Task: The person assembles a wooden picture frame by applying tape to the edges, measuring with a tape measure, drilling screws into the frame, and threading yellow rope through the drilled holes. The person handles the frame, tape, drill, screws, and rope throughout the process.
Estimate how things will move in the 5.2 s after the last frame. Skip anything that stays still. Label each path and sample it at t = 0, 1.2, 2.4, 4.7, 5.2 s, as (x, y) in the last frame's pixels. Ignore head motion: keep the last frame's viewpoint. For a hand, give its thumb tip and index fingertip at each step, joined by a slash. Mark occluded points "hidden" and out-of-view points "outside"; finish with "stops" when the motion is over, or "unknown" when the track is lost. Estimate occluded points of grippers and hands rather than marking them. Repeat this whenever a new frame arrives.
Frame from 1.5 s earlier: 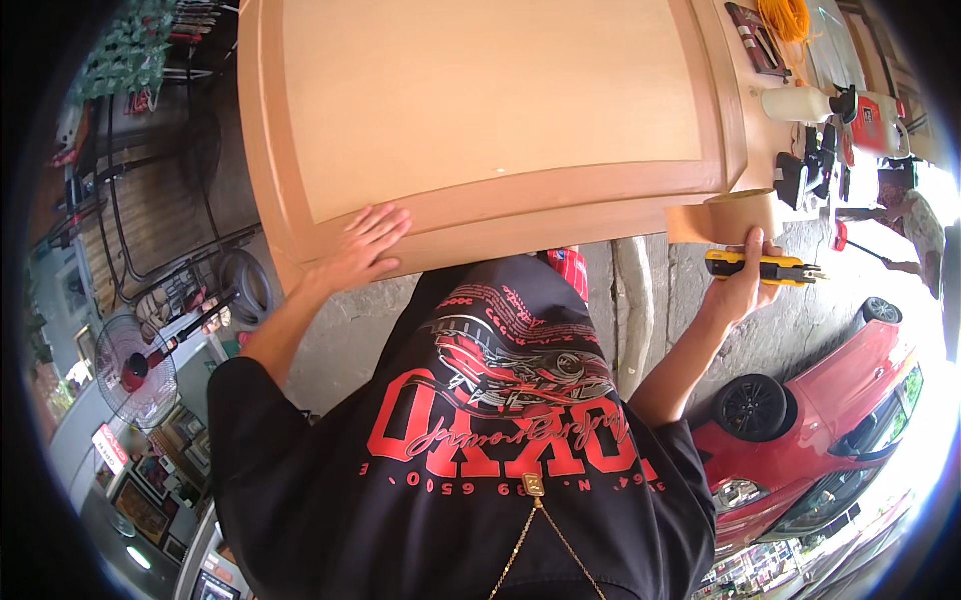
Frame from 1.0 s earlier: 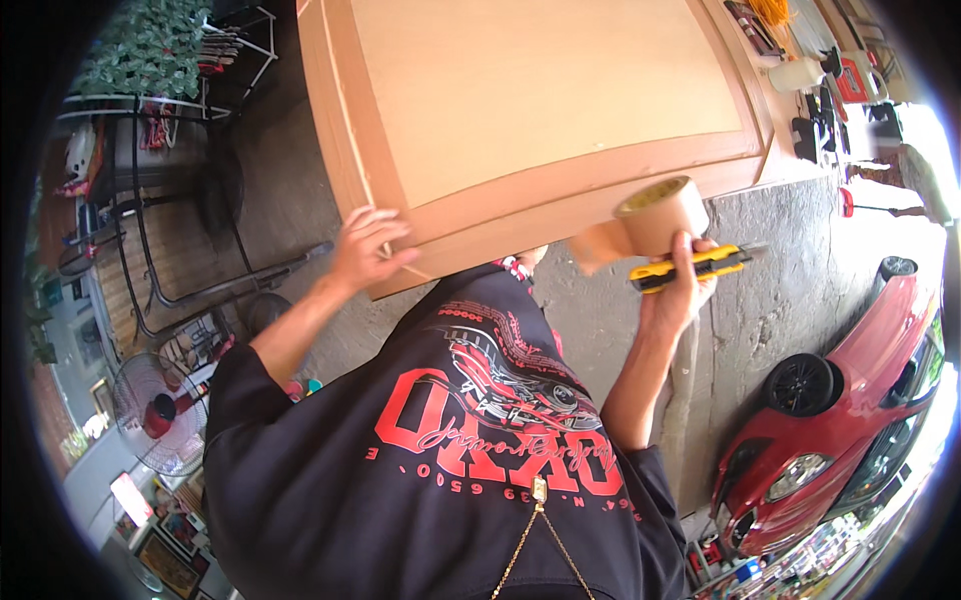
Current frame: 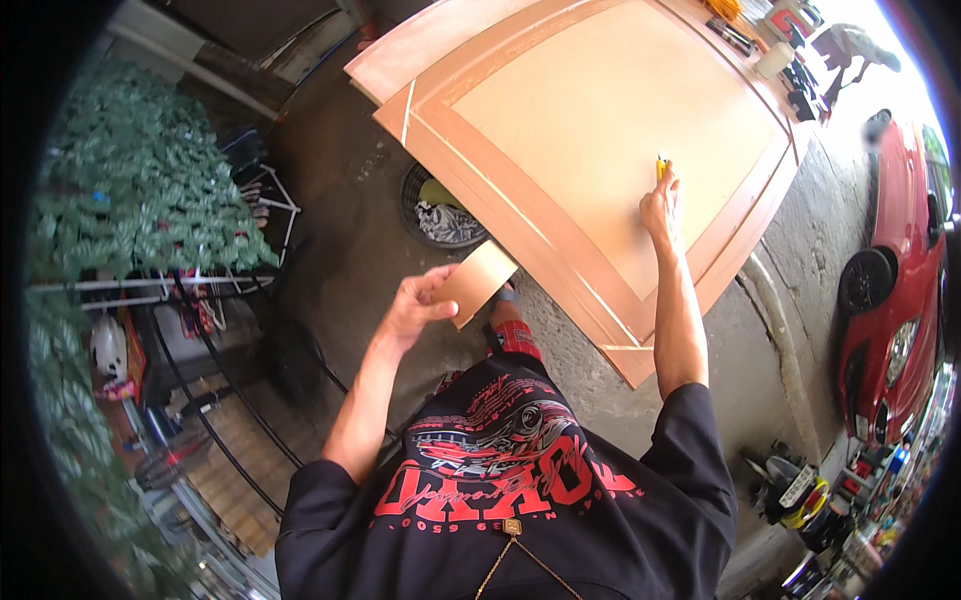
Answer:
roll of brown tape: (475, 282) (464, 35) (569, 4) (351, 184) (383, 180)
left hand: (457, 310)/(463, 292) (481, 8)/(479, 13) (639, 1)/outside (628, 34)/(637, 17) (518, 116)/(525, 75)
right hand: (644, 183)/(667, 166) (428, 56)/(455, 56) outside/(567, 11) (355, 185)/(356, 189) (370, 174)/(379, 181)

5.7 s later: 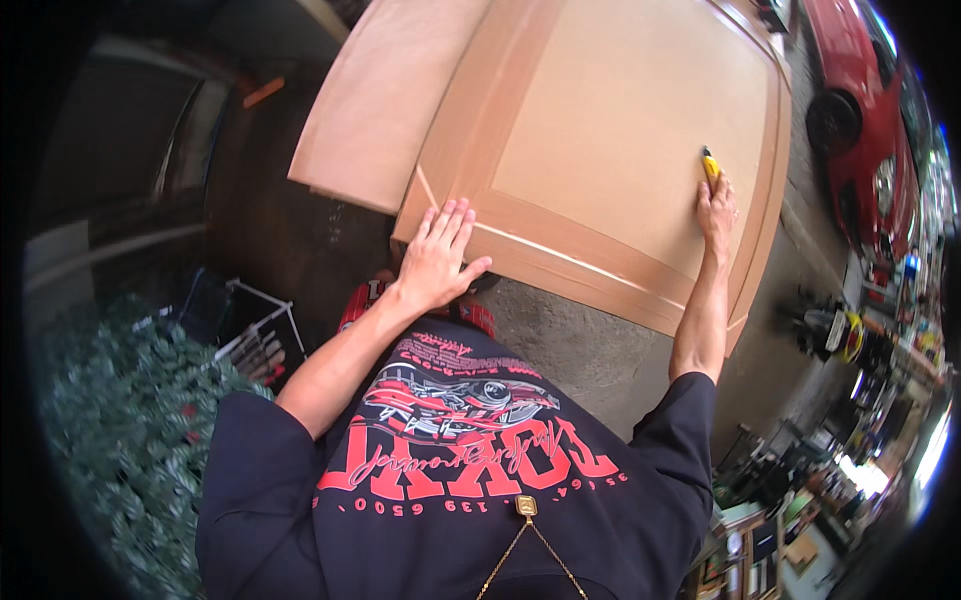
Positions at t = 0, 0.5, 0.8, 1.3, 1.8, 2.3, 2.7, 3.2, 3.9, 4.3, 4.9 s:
roll of brown tape: (438, 277) (443, 271) (443, 273) (445, 275) (438, 298) (374, 372) (471, 417) (534, 417) (755, 295) (786, 220) (736, 11)
yellow utility knife: (712, 172) (498, 205) (482, 219) (482, 221) (475, 168) (639, 101) (637, 118) (637, 118) (637, 118) (637, 118) (612, 76)
left hand: (481, 259)/(466, 214) (451, 219)/(428, 211) (449, 217)/(425, 208) (452, 219)/(426, 206) (458, 302)/(449, 293) (387, 368)/(382, 361) (475, 411)/(467, 402) (541, 410)/(532, 405) (761, 318)/(757, 307) (764, 265)/(760, 245) (604, 78)/(579, 80)
right hand: (708, 185)/(725, 175) (509, 213)/(521, 206) (486, 229)/(501, 215) (490, 233)/(518, 222) (475, 189)/(500, 166) (632, 118)/(644, 97) (458, 247)/(437, 209) (531, 270)/(504, 232) (758, 274)/(742, 283) (790, 191)/(775, 202) (745, 29)/(744, 23)

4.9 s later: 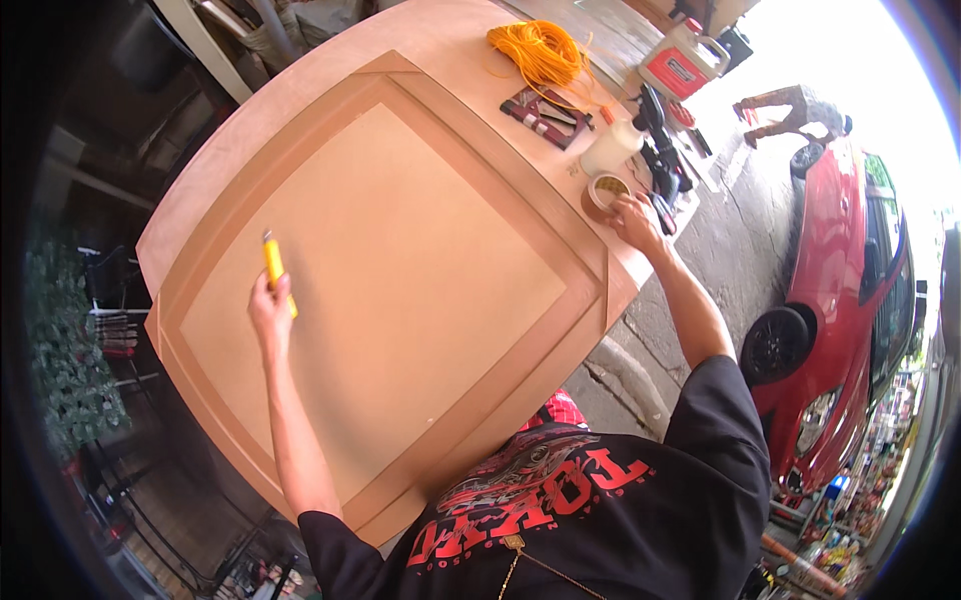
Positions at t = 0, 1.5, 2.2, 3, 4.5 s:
large wooden picture frame: (368, 285) (368, 285) (368, 285) (354, 322) (171, 140)
yellow utility knife: (278, 273) (588, 102) stops
left hand: (290, 270)/(278, 265) (406, 123)/(373, 114) (639, 190)/(640, 169) (398, 535)/(402, 545) unknown
right hand: (607, 223)/(610, 214) (524, 263)/(507, 226) (645, 166)/(634, 142) (622, 289)/(625, 277) unknown

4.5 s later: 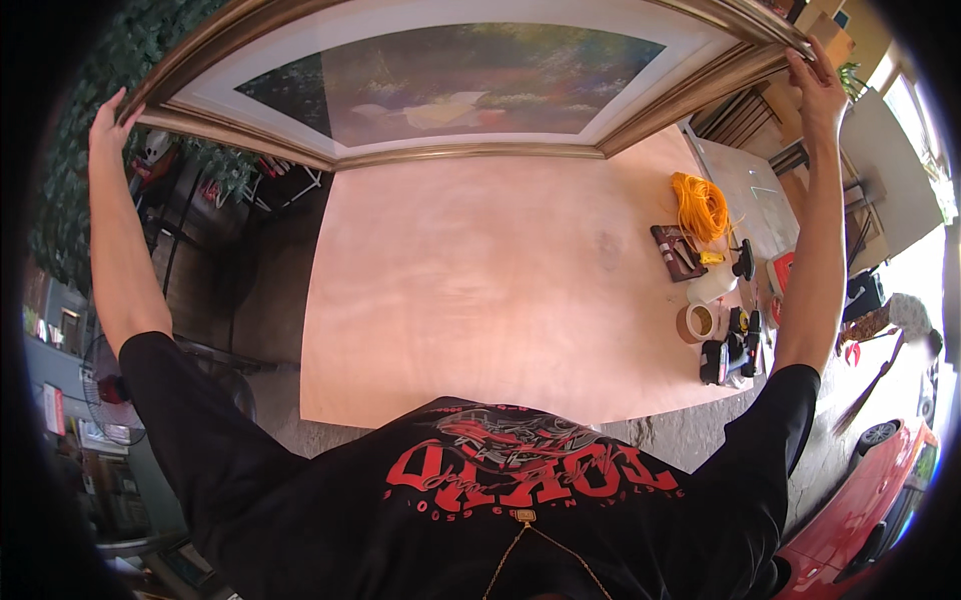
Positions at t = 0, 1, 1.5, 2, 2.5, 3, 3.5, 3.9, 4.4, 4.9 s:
large wooden picture frame: (451, 82) (452, 51) (453, 53) (457, 48) (456, 50) (460, 49) (446, 55) (438, 63) (465, 261) (485, 296)
right hand: (786, 50)/(806, 40) outside outside outside outside outside outside (764, 18)/(775, 18) (789, 304)/(786, 280) (657, 397)/(664, 382)

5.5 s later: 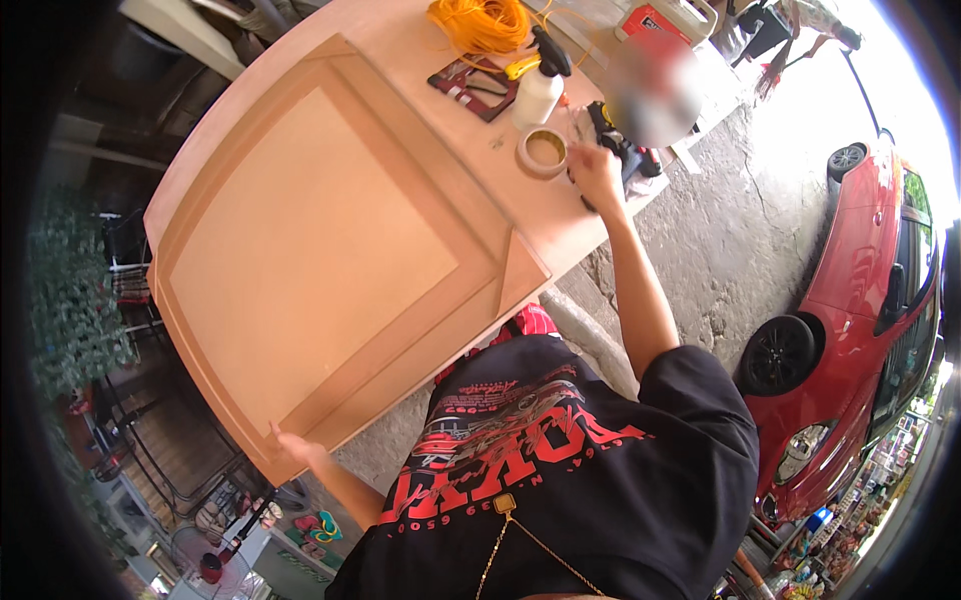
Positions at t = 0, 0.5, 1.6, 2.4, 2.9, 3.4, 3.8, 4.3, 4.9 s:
large wooden picture frame: (308, 247) (336, 254) stops
black and yellow tape measure: hidden hidden (559, 263) (420, 122) (372, 78) (366, 78) (367, 78) (329, 24) (322, 22)
orange-handled awl: (565, 100) (584, 64) (609, 258) (579, 274) (565, 293) (563, 291) (561, 289) (570, 296) (574, 299)
left hand: (269, 422)/(272, 412) (582, 165)/(575, 150) (573, 291)/(575, 243) (404, 136)/(420, 124) (369, 86)/(365, 55) (378, 90)/(344, 69) (381, 91)/(348, 67) (333, 40)/(310, 26) (324, 34)/(300, 29)
right hand: (565, 161)/(565, 152) (585, 83)/(582, 75) (578, 282)/(592, 287) (544, 281)/(560, 290) (538, 298)/(550, 310) (541, 298)/(554, 307) (542, 298)/(558, 307) (547, 311)/(563, 318) (549, 317)/(571, 321)

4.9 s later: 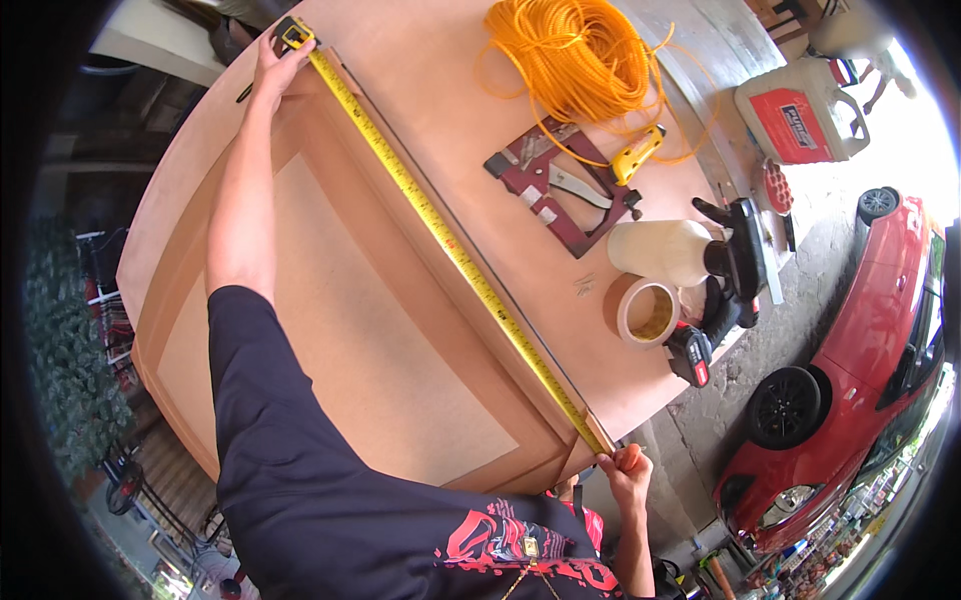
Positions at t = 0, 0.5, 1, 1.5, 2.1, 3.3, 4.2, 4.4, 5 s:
black and yellow tape measure: (293, 36) (365, 174) (408, 198) (400, 180) (397, 182) (400, 182) (408, 202) (404, 219) (243, 497)
orange-handled awl: (631, 456) (623, 452) (620, 448) (649, 481) (578, 449) (557, 405) (610, 421) (611, 421) (482, 534)
left hand: (312, 36)/(277, 27) (384, 176)/(339, 138) (431, 207)/(381, 153) (432, 204)/(381, 150) (433, 207)/(379, 150) (437, 209)/(381, 151) (435, 193)/(380, 138) (432, 201)/(368, 152) (272, 501)/(221, 491)
right hand: (598, 457)/(620, 468) (595, 452)/(614, 463) (599, 446)/(620, 458) (632, 489)/(638, 452) (577, 461)/(577, 439) (561, 439)/(561, 403) (602, 424)/(614, 421) (608, 424)/(612, 422) (468, 530)/(475, 530)

